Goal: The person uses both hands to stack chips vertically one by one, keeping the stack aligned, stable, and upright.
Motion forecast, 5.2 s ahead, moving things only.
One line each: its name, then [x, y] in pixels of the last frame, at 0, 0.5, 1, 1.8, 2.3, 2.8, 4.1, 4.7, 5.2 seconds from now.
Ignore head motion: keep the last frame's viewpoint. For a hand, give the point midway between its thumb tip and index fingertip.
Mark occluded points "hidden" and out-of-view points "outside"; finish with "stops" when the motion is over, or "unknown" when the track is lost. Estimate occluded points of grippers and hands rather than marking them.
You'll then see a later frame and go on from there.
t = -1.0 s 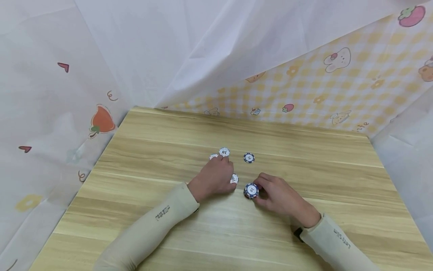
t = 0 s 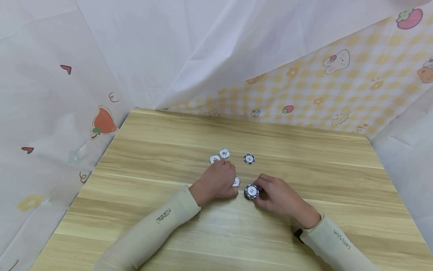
red-edged 100 poker chip: [235, 182] [236, 182] [237, 183] [245, 187] [249, 189] stops
left hand: [228, 186] [229, 186] [231, 186] [238, 190] [243, 191] [246, 191] [215, 161] [210, 162] [208, 169]

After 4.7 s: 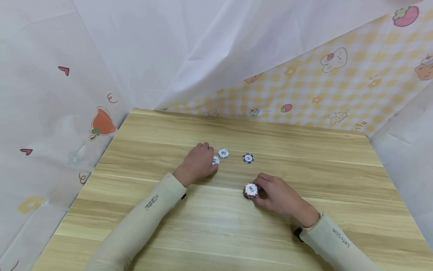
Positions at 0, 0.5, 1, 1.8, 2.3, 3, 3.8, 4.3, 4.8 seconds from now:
white 10 poker chip: [214, 160] [214, 163] [215, 166] [220, 172] [224, 176] [231, 180] [241, 183] [245, 186] [251, 188]
left hand: [209, 162] [207, 169] [208, 170] [215, 176] [219, 178] [225, 182] [235, 187] [240, 189] [246, 190]

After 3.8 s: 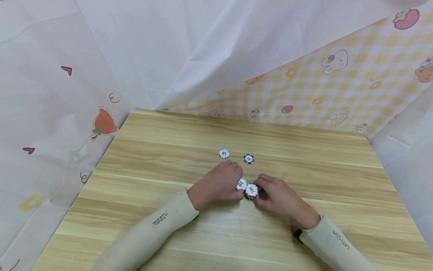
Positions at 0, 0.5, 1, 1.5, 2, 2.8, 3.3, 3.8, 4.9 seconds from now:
white 10 poker chip: [242, 184] [245, 187] [251, 189] stops
blue-edged poker chip: [249, 159] [249, 159] [249, 159] [249, 159] [249, 159] [249, 159] [249, 159] [252, 161] [260, 177]
left hand: [236, 187] [241, 189] [247, 190] [248, 192] [239, 193] stops
right hand: [251, 195] [250, 194] [251, 193] [252, 194] [256, 188] [248, 161] [247, 160] [251, 163] [259, 179]

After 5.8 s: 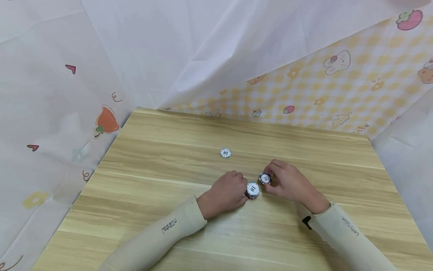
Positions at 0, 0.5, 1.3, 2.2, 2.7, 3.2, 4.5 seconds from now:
white 10 poker chip: [225, 153] [225, 153] [225, 153] [225, 153] [226, 153] [226, 153] [229, 162]
blue-edged poker chip: [265, 178] [263, 180] [254, 187] stops
left hand: [240, 193] [241, 192] [241, 193] [235, 188] [223, 160] [222, 154] [223, 167]
right hand: [264, 180] [261, 183] [253, 190] [253, 192] stops

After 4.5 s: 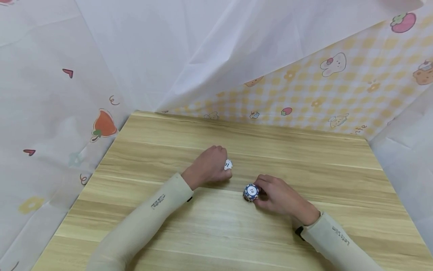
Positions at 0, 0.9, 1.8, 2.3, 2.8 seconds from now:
white 10 poker chip: [227, 164] [232, 175] [240, 182] [244, 186] [250, 189]
left hand: [221, 169] [227, 178] [236, 185] [240, 188] [246, 190]

